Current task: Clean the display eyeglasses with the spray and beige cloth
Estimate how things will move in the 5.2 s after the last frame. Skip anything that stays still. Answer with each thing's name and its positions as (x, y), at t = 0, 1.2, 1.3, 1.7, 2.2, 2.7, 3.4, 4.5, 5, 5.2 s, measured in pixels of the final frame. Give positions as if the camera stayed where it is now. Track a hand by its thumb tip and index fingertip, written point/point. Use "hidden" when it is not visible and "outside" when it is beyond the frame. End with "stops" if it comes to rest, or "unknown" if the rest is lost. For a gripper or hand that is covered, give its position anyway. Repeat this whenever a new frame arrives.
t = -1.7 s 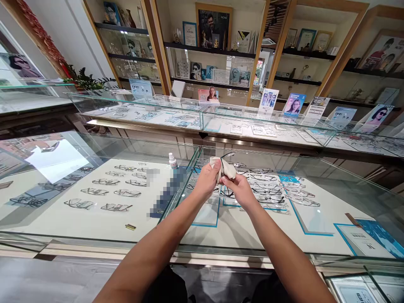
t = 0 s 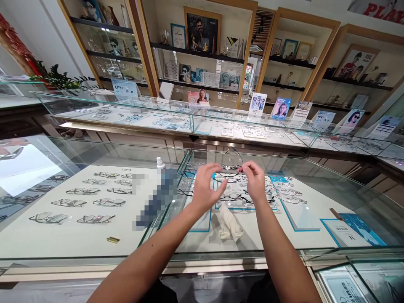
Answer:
dark half-rim eyeglasses with tag: (230, 168) (225, 140) (231, 125) (231, 121) (230, 122) (235, 124) (234, 126) (236, 126) stops
left hand: (227, 181)/(225, 170) (218, 145)/(199, 129) (223, 133)/(201, 113) (224, 130)/(199, 107) (222, 131)/(200, 111) (224, 135)/(209, 115) stops
right hand: (243, 165)/(240, 172) (233, 154)/(251, 134) (239, 140)/(259, 119) (242, 133)/(262, 113) (246, 133)/(260, 118) (249, 133)/(263, 120) (249, 134)/(261, 121) (248, 136)/(264, 123) stops

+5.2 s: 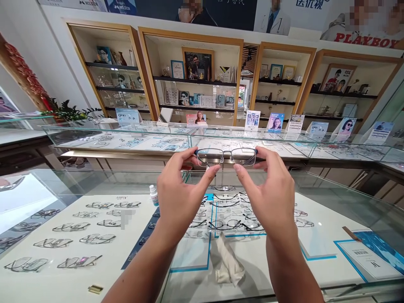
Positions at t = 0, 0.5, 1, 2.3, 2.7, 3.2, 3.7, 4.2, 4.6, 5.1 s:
dark half-rim eyeglasses with tag: (227, 156) (224, 156) (225, 155) (225, 154) (227, 152) (225, 153) (226, 152) (226, 153) (224, 152) (218, 151)
left hand: (216, 167)/(200, 149) (217, 168)/(197, 150) (217, 167)/(196, 147) (215, 167)/(195, 146) (217, 165)/(198, 145) (216, 166)/(197, 146) (217, 164)/(196, 145) (216, 163)/(197, 143) (217, 164)/(195, 142) (212, 162)/(185, 141)
right hand: (240, 164)/(254, 149) (239, 165)/(250, 148) (239, 164)/(252, 146) (239, 164)/(253, 144) (243, 164)/(258, 144) (239, 162)/(251, 143) (240, 163)/(255, 145) (239, 163)/(256, 147) (237, 163)/(254, 148) (252, 152)/(250, 147)

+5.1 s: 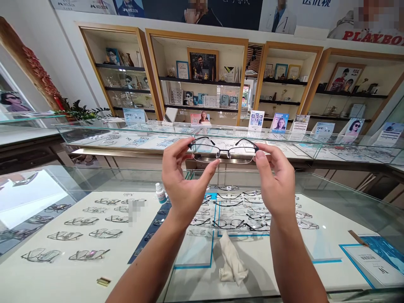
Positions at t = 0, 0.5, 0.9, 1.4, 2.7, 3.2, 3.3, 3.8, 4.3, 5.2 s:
dark half-rim eyeglasses with tag: (223, 151) (221, 154) (222, 155) (222, 154) (225, 168) (236, 204) (238, 203) (235, 208) (234, 211) (234, 211)
dark thin-frame eyeglasses with tag: (226, 188) (226, 188) (226, 188) (226, 188) (226, 188) (226, 188) (226, 188) (226, 188) (238, 189) (253, 191)
left hand: (218, 161)/(192, 140) (220, 165)/(191, 142) (220, 164)/(192, 140) (217, 162)/(195, 138) (222, 170)/(219, 176) (231, 204)/(231, 207) (230, 205)/(230, 209) (230, 209)/(230, 210) (228, 197)/(228, 199) (235, 188)/(233, 190)
right hand: (258, 152)/(255, 147) (254, 152)/(251, 150) (254, 153)/(248, 155) (255, 155)/(248, 157) (256, 154)/(261, 173) (266, 181)/(272, 194) (264, 182)/(271, 194) (258, 184)/(265, 194) stops

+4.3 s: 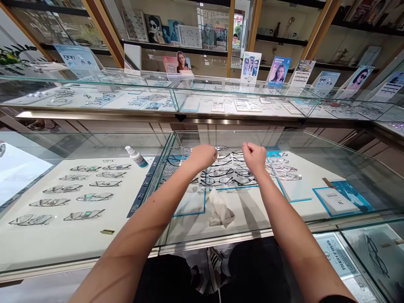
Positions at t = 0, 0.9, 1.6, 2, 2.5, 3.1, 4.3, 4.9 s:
dark thin-frame eyeglasses with tag: (217, 150) (236, 152) (214, 155) (209, 158) (216, 157) (207, 164) (209, 163) (208, 160)
left hand: (213, 158)/(214, 160) (220, 149)/(218, 151) (212, 157)/(211, 158) (212, 155)/(211, 156) (213, 158)/(211, 159) (213, 158)/(211, 157) (210, 155)/(209, 156) (198, 148)/(197, 149)
right hand: (245, 144)/(251, 155) (243, 144)/(250, 155) (215, 159)/(216, 161) (219, 157)/(219, 160) (242, 145)/(239, 141) (216, 164)/(212, 151) (217, 162)/(217, 151) (217, 162)/(227, 159)

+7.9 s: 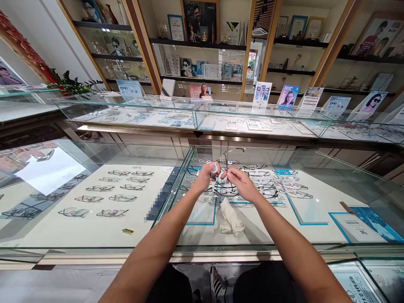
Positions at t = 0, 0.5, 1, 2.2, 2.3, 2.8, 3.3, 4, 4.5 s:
dark thin-frame eyeglasses with tag: (227, 165) (229, 165) (235, 163) (239, 163) (239, 163) (243, 160) (245, 159) (235, 163) (227, 169)
beige cleaning cloth: (230, 218) (230, 218) (230, 218) (230, 218) (230, 218) (230, 218) (239, 198) (223, 167) (227, 166)
small white spray bottle: (214, 169) (217, 169) (218, 170) (163, 164) (167, 165) stops
left hand: (215, 163)/(218, 174) (220, 165)/(220, 175) (224, 169)/(221, 177) (163, 156)/(168, 160) (162, 156)/(162, 159) (233, 211)/(237, 208) (237, 190)/(238, 194) (221, 160)/(220, 162) (223, 162)/(225, 165)
right hand: (228, 173)/(224, 180) (229, 171)/(225, 179) (237, 165)/(232, 170) (240, 162)/(234, 168) (240, 162)/(235, 167) (244, 159)/(239, 164) (245, 159)/(240, 163) (239, 164)/(234, 170) (229, 171)/(225, 178)

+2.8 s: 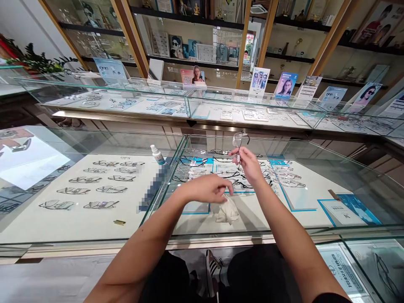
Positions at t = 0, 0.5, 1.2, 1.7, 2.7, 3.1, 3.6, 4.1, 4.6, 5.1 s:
dark thin-frame eyeglasses with tag: (239, 150) (240, 149) (230, 153) (222, 159) (220, 160) (217, 162) (217, 162) (235, 152) (230, 156) (229, 156)
beige cleaning cloth: (227, 210) (233, 189) (217, 158) (221, 156) (220, 155) (214, 158) (218, 158) (225, 170) (227, 177) (225, 175)
left hand: (227, 201)/(231, 199) (232, 180)/(232, 185) (215, 149)/(214, 152) (218, 152)/(220, 155) (220, 157)/(220, 154) (215, 151)/(217, 158) (217, 153)/(219, 160) (223, 158)/(227, 165) (232, 169)/(234, 162) (229, 163)/(233, 160)
right hand: (239, 149)/(234, 154) (240, 149)/(235, 154) (234, 154)/(229, 161) (224, 161)/(219, 169) (222, 163)/(219, 171) (221, 165)/(219, 175) (218, 168)/(216, 176) (235, 153)/(229, 158) (230, 155)/(223, 160) (228, 155)/(220, 159)

